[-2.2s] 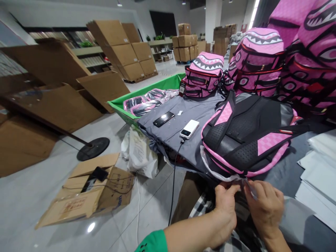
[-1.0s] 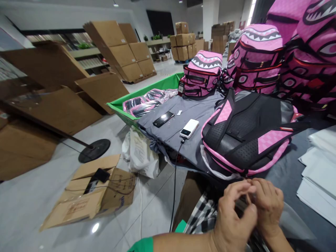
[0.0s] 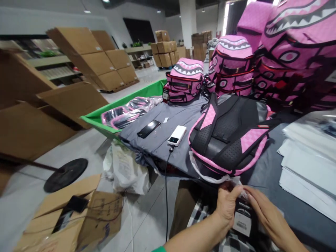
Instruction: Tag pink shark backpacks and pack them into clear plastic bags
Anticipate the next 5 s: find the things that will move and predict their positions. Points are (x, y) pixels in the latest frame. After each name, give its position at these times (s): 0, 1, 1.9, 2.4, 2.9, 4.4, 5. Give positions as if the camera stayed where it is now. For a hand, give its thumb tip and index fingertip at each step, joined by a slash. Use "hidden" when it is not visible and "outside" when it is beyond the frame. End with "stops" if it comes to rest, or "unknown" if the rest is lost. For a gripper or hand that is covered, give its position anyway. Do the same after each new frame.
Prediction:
pink and black shark backpack: (230, 135) (223, 135) (230, 134) (231, 135) (233, 136) (234, 133) (235, 133)
black hang tag with barcode: (243, 218) (251, 216) (246, 211) (244, 210) (244, 211) (235, 203) hidden
piece of clear tape: hidden outside (237, 180) (238, 180) hidden hidden hidden
left hand: (243, 186)/(238, 180) (245, 187)/(236, 186) (244, 186)/(240, 179) (239, 180)/(238, 179) (239, 180)/(233, 178) (219, 176)/(218, 182) (213, 193)/(221, 184)
right hand: (249, 198)/(242, 190) outside (241, 180)/(245, 186) (240, 180)/(239, 183) (240, 179)/(235, 185) (232, 175)/(233, 179) (228, 187)/(218, 181)

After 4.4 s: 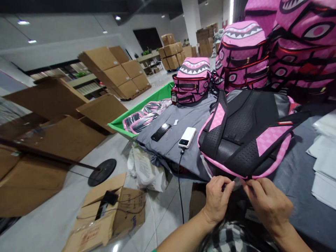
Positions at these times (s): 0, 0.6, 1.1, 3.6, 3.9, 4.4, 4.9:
pink and black shark backpack: (247, 133) (249, 133) (249, 132) (249, 130) (265, 144) (264, 140) (264, 137)
left hand: (232, 181)/(232, 188) (227, 200)/(235, 191) (237, 190)/(237, 186) (208, 97)/(211, 103) (213, 80)/(209, 83) (246, 99)/(242, 99) (288, 113)/(291, 107)
right hand: (247, 181)/(249, 185) (244, 194)/(231, 187) (257, 213)/(243, 201) (216, 104)/(212, 108) (226, 96)/(226, 98) (278, 150)/(274, 148) (318, 96)/(324, 101)

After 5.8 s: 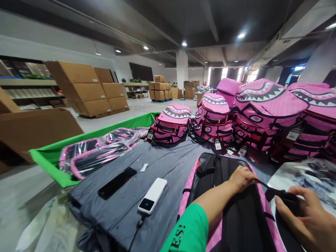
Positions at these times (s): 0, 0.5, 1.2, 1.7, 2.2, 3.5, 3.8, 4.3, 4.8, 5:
pink and black shark backpack: (231, 206) (232, 212) (229, 200) (223, 206) (226, 223) (221, 195) (220, 193) (223, 195) (224, 194) (223, 204)
left hand: (255, 181)/(257, 181) (282, 181)/(281, 173) (247, 247)/outside (213, 156)/(210, 154) (213, 189)/(212, 177) (232, 193)/(226, 175) (230, 192)/(226, 173) (229, 193)/(225, 172) (227, 193)/(225, 172) (226, 182)/(221, 170)

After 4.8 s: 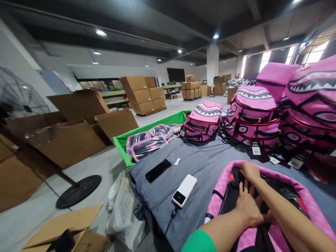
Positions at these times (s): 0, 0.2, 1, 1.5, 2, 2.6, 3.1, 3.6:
pink and black shark backpack: (265, 213) (263, 225) (263, 237) (261, 235) outside (263, 236) (262, 230) (263, 227)
left hand: (271, 213)/(268, 186) (269, 199)/(261, 181) outside (264, 251)/(267, 220) outside (277, 238)/(274, 208) stops
right hand: (238, 168)/(237, 165) (258, 190)/(252, 181) (264, 219)/(254, 207) outside (281, 225)/(271, 206) outside outside outside

